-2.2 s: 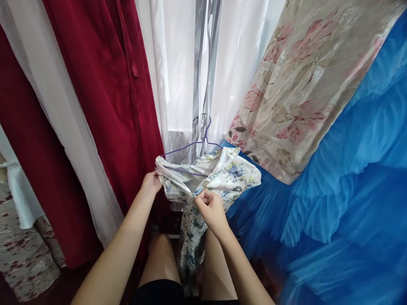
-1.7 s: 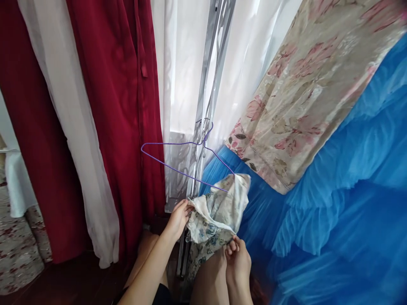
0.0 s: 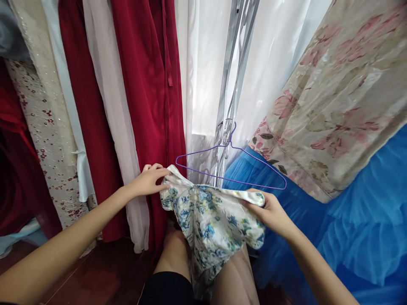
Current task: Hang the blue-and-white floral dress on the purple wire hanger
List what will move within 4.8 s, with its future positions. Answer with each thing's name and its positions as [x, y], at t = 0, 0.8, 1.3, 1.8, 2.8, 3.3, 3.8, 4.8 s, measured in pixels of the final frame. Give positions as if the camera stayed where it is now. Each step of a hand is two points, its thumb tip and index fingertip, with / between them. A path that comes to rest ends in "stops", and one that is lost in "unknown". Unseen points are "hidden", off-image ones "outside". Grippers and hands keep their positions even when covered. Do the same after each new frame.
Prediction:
blue-and-white floral dress: [209, 227] [222, 208] [222, 206] [214, 202] hidden hidden hidden [199, 203]
purple wire hanger: [229, 164] [234, 153] [227, 150] [226, 149] hidden hidden [220, 156] [220, 156]
left hand: [170, 188]/[169, 179] [200, 153]/[200, 154] [188, 153]/[188, 155] [174, 168]/[175, 166] unknown
right hand: [242, 202]/[241, 199] [269, 189]/[286, 167] unknown

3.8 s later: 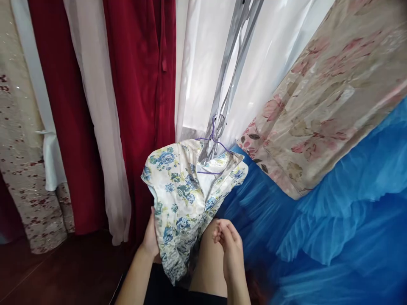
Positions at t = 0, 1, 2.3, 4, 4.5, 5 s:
blue-and-white floral dress: hidden [186, 197] [188, 193] [193, 207] [203, 235] [213, 252]
right hand: [223, 221]/[216, 225] [196, 227]/[194, 243] [200, 185]/[197, 199] [217, 190]/[211, 195] unknown

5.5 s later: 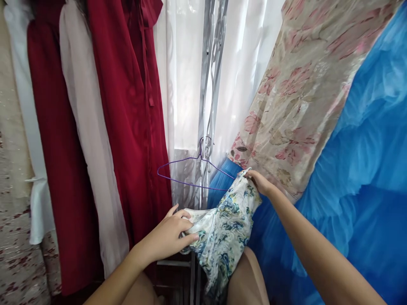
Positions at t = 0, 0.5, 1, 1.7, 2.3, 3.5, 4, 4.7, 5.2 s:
blue-and-white floral dress: [224, 233] [200, 211] [198, 206] [200, 215] [194, 214] [201, 234] [197, 227] [190, 235] [187, 221]
purple wire hanger: [200, 171] [198, 167] [199, 165] [200, 166] [199, 167] [202, 170] [203, 173] [181, 169] [197, 163]
left hand: [196, 239]/[188, 246] [157, 189]/[161, 188] [161, 181]/[162, 180] [163, 166]/[166, 171] [162, 169]/[157, 169] [164, 174]/[158, 173] [178, 158]/[182, 157] [166, 166]/[163, 172] unknown
right hand: [240, 174]/[244, 179] [223, 175]/[222, 175] [222, 175]/[223, 176] [223, 176]/[224, 176] [222, 178]/[225, 179] [239, 183]/[237, 188] [231, 189]/[231, 193] [217, 174]/[228, 189] [199, 210]/[200, 175]

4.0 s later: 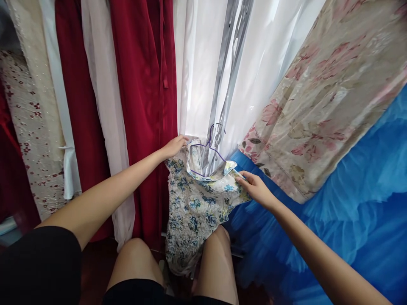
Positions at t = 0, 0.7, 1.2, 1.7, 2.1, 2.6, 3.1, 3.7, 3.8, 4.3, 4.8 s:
blue-and-white floral dress: [197, 208] [189, 212] [187, 200] [186, 189] [192, 196] [197, 203] [201, 204] [193, 206] [195, 206] [204, 203] [201, 202]
purple wire hanger: [209, 158] [187, 150] [203, 146] [219, 142] [210, 151] [216, 161] stops
left hand: [185, 142]/[190, 141] [173, 148]/[170, 153] unknown
right hand: [235, 177]/[235, 181] [222, 160]/[231, 176] [200, 191]/[205, 159] [236, 184]/[245, 159] [236, 184]/[242, 159] [211, 215]/[212, 218] [213, 219]/[217, 234] [200, 232]/[203, 247] [200, 235]/[202, 249] [208, 230]/[202, 241] [203, 226]/[197, 237]

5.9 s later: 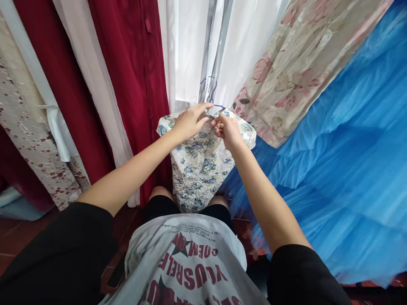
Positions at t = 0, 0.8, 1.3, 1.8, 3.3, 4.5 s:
blue-and-white floral dress: [202, 163] [206, 161] [210, 179] [227, 198] [192, 166] [202, 164]
purple wire hanger: [214, 107] [214, 107] [214, 107] [214, 107] [212, 116] [210, 109]
right hand: [215, 115]/[215, 124] [203, 146]/[204, 155] [202, 166]/[199, 157] [239, 175]/[235, 176] [225, 143]/[218, 142] [242, 128]/[234, 133]

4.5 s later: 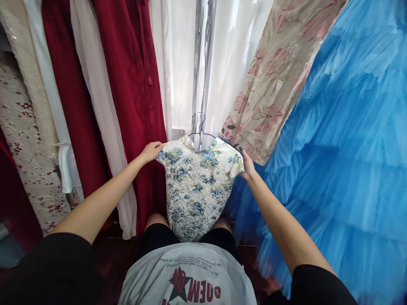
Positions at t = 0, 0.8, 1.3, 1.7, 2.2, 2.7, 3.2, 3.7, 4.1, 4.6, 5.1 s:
purple wire hanger: [201, 139] hidden hidden [191, 147] stops
right hand: [230, 151]/[225, 156] [222, 205]/[194, 198] [203, 205]/[192, 203] [198, 195]/[202, 194] [202, 199]/[202, 198] [201, 194]/[194, 187] [203, 145]/[197, 144] [203, 145]/[206, 141] [202, 159]/[204, 157] [203, 175]/[199, 168] [198, 172]/[199, 172]

